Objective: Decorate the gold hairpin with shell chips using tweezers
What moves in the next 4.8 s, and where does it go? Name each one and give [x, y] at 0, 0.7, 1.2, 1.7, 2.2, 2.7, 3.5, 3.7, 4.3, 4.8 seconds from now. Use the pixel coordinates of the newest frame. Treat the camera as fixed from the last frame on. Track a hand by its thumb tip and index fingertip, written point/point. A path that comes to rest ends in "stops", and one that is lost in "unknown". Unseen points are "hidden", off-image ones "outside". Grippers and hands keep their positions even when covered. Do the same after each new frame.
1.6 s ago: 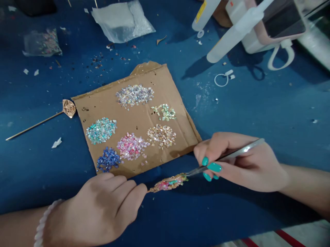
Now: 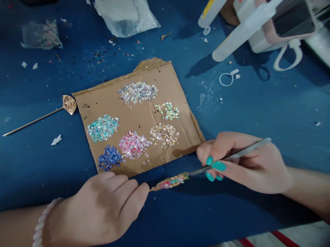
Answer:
metal tweezers: [227, 158] [227, 158] [226, 159] [230, 161] [229, 161] [226, 160] [224, 160] [223, 160] [239, 146] [237, 136]
left hand: [136, 195]/[145, 191] [136, 195]/[146, 190] [137, 196]/[146, 188] [139, 198]/[146, 190] [137, 197]/[146, 191] [138, 198]/[147, 191] [139, 196]/[146, 191] [138, 197]/[146, 192] [136, 198]/[149, 185] [135, 196]/[148, 184]
right hand: [219, 165]/[217, 168] [218, 165]/[215, 168] [219, 165]/[215, 169] [216, 170]/[213, 168] [209, 171]/[206, 170] [206, 169]/[205, 168] [207, 167]/[204, 168] [206, 167]/[203, 168] [211, 152]/[210, 149] [206, 137]/[204, 137]

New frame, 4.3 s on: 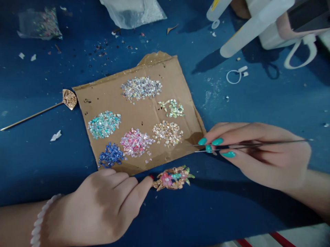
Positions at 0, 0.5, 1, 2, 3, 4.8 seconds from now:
metal tweezers: [249, 145] [247, 135] [236, 103] [238, 99] [244, 129] [236, 169]
gold floral hairpin with shell chips: [173, 178] [172, 177] [173, 174] [174, 170] [172, 169] [170, 169]
left hand: [137, 197]/[151, 184] [137, 195]/[150, 182] [137, 192]/[153, 174] [138, 193]/[157, 178] [138, 191]/[155, 174] [134, 193]/[151, 176]
right hand: [217, 151]/[217, 148] [212, 136]/[211, 136] [202, 109]/[198, 108] [202, 105]/[200, 110] [207, 132]/[209, 142] [204, 170]/[205, 174]

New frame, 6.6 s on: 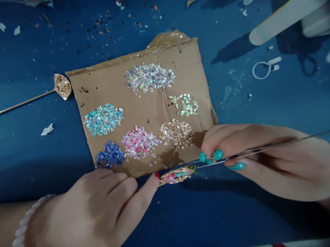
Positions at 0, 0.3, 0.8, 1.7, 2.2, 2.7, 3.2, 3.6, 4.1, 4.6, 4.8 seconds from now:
metal tweezers: [260, 150] [259, 148] [257, 145] [255, 145] [256, 145] [256, 146] [254, 136] [258, 143] [255, 145] [252, 147] [292, 127]
right hand: [226, 157]/[223, 165] [216, 155]/[220, 163] [217, 155]/[218, 162] [215, 154]/[218, 162] [215, 154]/[217, 162] [215, 154]/[218, 163] [227, 150]/[221, 150] [225, 153]/[223, 159] [216, 154]/[216, 162] [215, 155]/[216, 162] [223, 133]/[232, 137]

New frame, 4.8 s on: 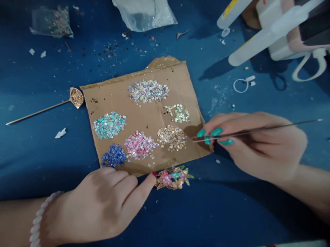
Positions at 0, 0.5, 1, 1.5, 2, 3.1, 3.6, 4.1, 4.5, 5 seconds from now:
metal tweezers: [255, 130] [241, 115] [245, 116] [221, 117] [224, 122] [224, 120] [223, 120] [222, 119] [223, 119] [224, 126]
right hand: [210, 137]/[214, 139] [207, 121]/[208, 119] [211, 116]/[208, 117] [205, 117]/[204, 109] [207, 122]/[209, 121] [207, 120]/[208, 118] [208, 119]/[209, 118] [206, 119]/[205, 118] [207, 119]/[207, 117] [208, 130]/[208, 123]

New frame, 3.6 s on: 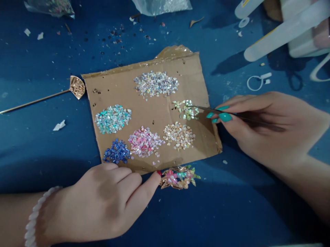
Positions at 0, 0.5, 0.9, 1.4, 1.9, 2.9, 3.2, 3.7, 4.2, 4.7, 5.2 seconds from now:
metal tweezers: [238, 117] [236, 117] [237, 117] [239, 124] [238, 121] [256, 117] [261, 117] [254, 120] stops
right hand: [219, 116]/[223, 115] [216, 116]/[218, 114] [218, 116]/[220, 114] [219, 128]/[222, 120] [217, 121]/[219, 117] [236, 120]/[224, 110] [232, 119]/[221, 118] [215, 120]/[211, 123] [210, 118]/[208, 130] [214, 117]/[208, 132] [214, 121]/[208, 132]

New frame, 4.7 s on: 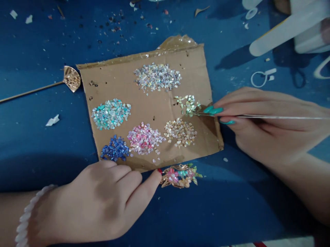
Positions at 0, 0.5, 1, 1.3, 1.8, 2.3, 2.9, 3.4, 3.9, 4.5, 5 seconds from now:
metal tweezers: [260, 117] [260, 118] [263, 115] [263, 110] [252, 109] [262, 121] [261, 124] [261, 124] [292, 164] [278, 178] [274, 178]
left hand: [139, 192]/[159, 178] [138, 192]/[159, 177] [140, 190]/[160, 179] [138, 186]/[159, 178] [136, 185]/[157, 174] [133, 183]/[154, 174] [134, 182]/[155, 173] [131, 183]/[154, 175] [133, 184]/[157, 177] [136, 187]/[158, 181] [139, 188]/[158, 179]
right hand: [217, 113]/[212, 129] [217, 117]/[211, 128] [216, 113]/[210, 123] [217, 113]/[212, 119] [213, 111]/[210, 117] [222, 119]/[219, 128] [227, 123]/[225, 130] [225, 123]/[224, 129] [246, 163]/[233, 170] [231, 178]/[220, 183] [230, 178]/[221, 187]

